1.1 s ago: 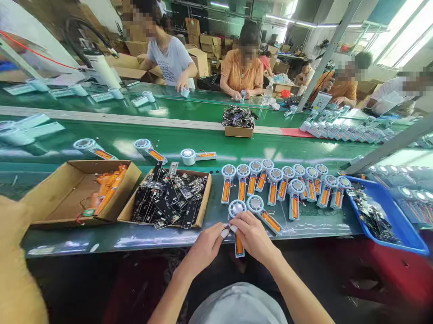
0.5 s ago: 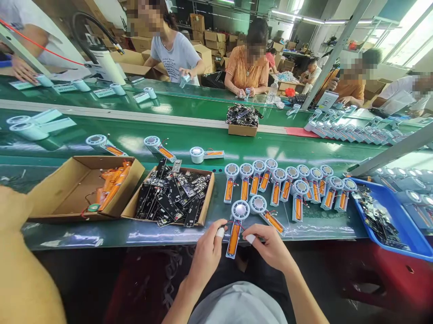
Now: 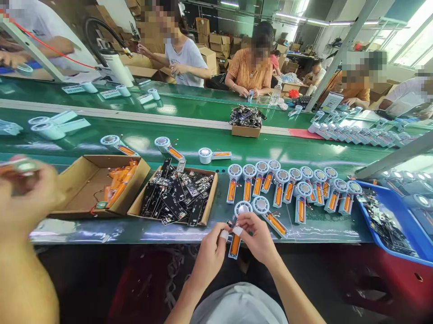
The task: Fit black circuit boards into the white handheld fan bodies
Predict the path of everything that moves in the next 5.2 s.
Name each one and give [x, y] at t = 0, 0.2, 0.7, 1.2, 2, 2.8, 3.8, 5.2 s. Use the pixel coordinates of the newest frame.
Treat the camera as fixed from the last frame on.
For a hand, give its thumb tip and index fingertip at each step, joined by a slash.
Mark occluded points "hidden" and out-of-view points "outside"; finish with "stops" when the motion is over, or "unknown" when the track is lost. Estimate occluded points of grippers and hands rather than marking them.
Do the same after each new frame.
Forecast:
black circuit board: [224, 230] [221, 235] [221, 233] [221, 237] [223, 234] [218, 241] [228, 256] [244, 256]
left hand: [223, 234]/[231, 233] [226, 232]/[233, 232] [225, 233]/[229, 223] [224, 233]/[233, 224] [222, 235]/[230, 220] [222, 237]/[230, 227] [227, 235]/[236, 225] [232, 226]/[236, 230]
right hand: [236, 228]/[233, 222] [238, 230]/[232, 231] [240, 225]/[234, 228] [238, 223]/[233, 227] [248, 237]/[237, 238] [239, 230]/[230, 229] [238, 229]/[232, 227] [237, 249]/[246, 262]

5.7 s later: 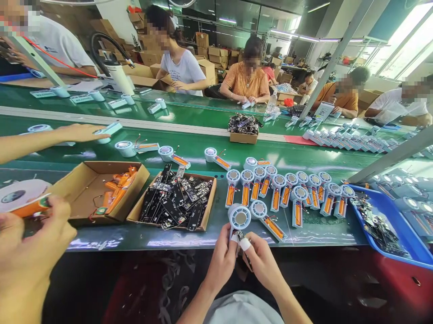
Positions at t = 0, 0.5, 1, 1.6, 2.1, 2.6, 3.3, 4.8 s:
white handheld fan body: [237, 229] [233, 223] [230, 223] [235, 222] [227, 232] stops
black circuit board: [245, 253] [238, 240] [233, 234] [240, 231] [222, 244] stops
white handheld fan body: [266, 219] [266, 219] [266, 219] [266, 219] [264, 220] [264, 225] [260, 228] [263, 230]
black circuit board: hidden hidden hidden hidden [228, 237] [250, 251] [241, 252] [242, 234]
left hand: [235, 233]/[238, 226] [232, 232]/[230, 218] [231, 232]/[235, 228] [187, 215]/[189, 219] [231, 233]/[226, 222] [257, 249]/[253, 252] [245, 254]/[251, 250] [249, 232]/[242, 232]
right hand: [242, 239]/[242, 254] [243, 245]/[238, 225] [243, 245]/[237, 220] [247, 245]/[241, 225] [276, 226]/[266, 215] [280, 229]/[269, 219] [267, 228]/[259, 228] [268, 234]/[257, 231]

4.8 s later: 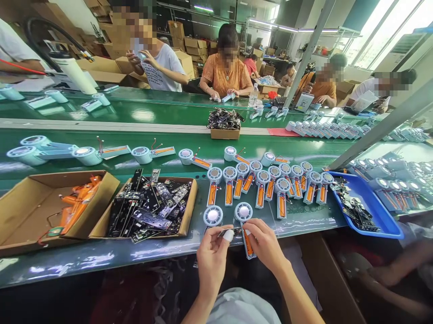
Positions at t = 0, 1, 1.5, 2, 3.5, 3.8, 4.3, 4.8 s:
black circuit board: [223, 234] [228, 240] [232, 233] [235, 231] stops
left hand: [230, 231]/[224, 232] [232, 240]/[234, 238] [240, 229]/[242, 230] [233, 233]/[239, 242] [230, 235]/[243, 227] [231, 235]/[239, 236] [229, 239]/[243, 226] [229, 233]/[237, 231]
right hand: [251, 229]/[240, 228] [249, 228]/[241, 230] [246, 230]/[236, 228] [245, 229]/[238, 231] [245, 233]/[240, 220] [258, 238]/[247, 224] [252, 228]/[246, 228] [243, 228]/[238, 229]

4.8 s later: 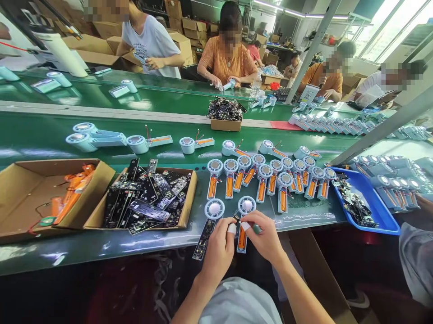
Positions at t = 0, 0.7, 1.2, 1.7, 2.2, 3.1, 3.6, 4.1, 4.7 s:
black circuit board: [234, 221] [229, 232] [229, 228] [230, 229] [231, 230] [230, 237] [229, 235] stops
left hand: [230, 227]/[237, 225] [230, 229]/[239, 220] [231, 227]/[239, 219] [228, 235]/[244, 223] [230, 236]/[246, 223] [232, 233]/[240, 226] [232, 230]/[242, 225] [234, 228]/[244, 224] [236, 230]/[247, 228]
right hand: [244, 222]/[239, 223] [244, 220]/[237, 224] [247, 218]/[238, 215] [254, 223]/[248, 222] [247, 228]/[240, 229] [250, 225]/[244, 228] [248, 220]/[238, 220] [248, 223]/[239, 223] [245, 225]/[242, 226]

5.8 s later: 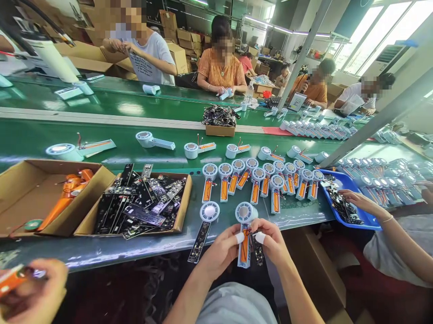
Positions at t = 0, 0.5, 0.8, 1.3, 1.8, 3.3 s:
white handheld fan body: [244, 230] [241, 221] [246, 224] [248, 227] [244, 224] [242, 218]
black circuit board: [258, 248] [259, 230] [250, 248] [256, 245] [257, 242] [245, 236]
left hand: [249, 233]/[251, 232] [240, 225]/[237, 218] [244, 229]/[243, 221] [251, 234]/[247, 221] [245, 222]/[247, 219] [244, 219]/[237, 212]
right hand: [255, 237]/[252, 234] [257, 226]/[253, 225] [244, 257]/[254, 260] [254, 226]/[257, 251] [255, 245]/[253, 227] [245, 248]/[246, 216]

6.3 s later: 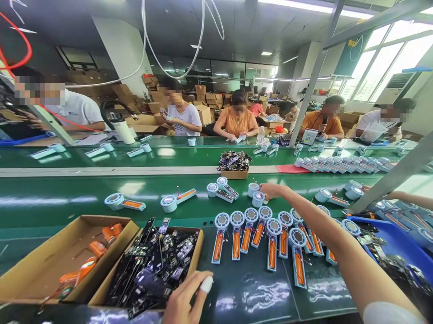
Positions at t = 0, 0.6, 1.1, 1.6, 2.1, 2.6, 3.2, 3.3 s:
white handheld fan body: hidden [240, 293] [235, 267] [234, 281] [232, 272] [230, 283] stops
white handheld fan body: hidden [258, 276] [253, 257] [262, 270] [265, 274] stops
black circuit board: hidden hidden hidden [174, 254] [210, 302] [205, 303] [211, 290] [210, 293]

